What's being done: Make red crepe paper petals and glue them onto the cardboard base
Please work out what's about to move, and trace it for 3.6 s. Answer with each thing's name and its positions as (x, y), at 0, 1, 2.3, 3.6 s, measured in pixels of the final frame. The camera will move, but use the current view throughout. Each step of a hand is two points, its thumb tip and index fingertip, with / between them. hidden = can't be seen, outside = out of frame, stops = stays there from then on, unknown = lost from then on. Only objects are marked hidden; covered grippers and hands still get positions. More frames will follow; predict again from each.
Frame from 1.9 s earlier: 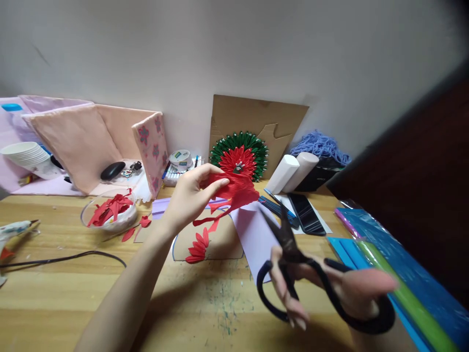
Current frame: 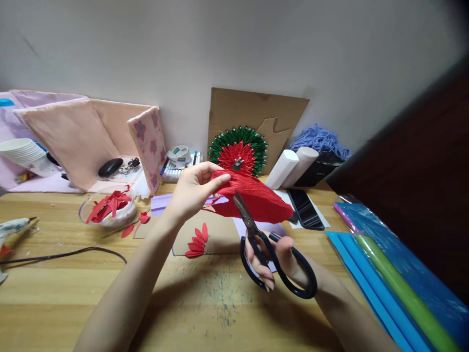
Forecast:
red crepe paper sheet: (251, 197) (257, 196) (269, 189) (267, 215)
left hand: (235, 177)/(227, 177) (239, 177)/(230, 175) (245, 175)/(239, 179) (247, 183)/(232, 189)
right hand: (284, 241)/(248, 258) (288, 235)/(250, 255) (298, 234)/(247, 254) (291, 256)/(247, 264)

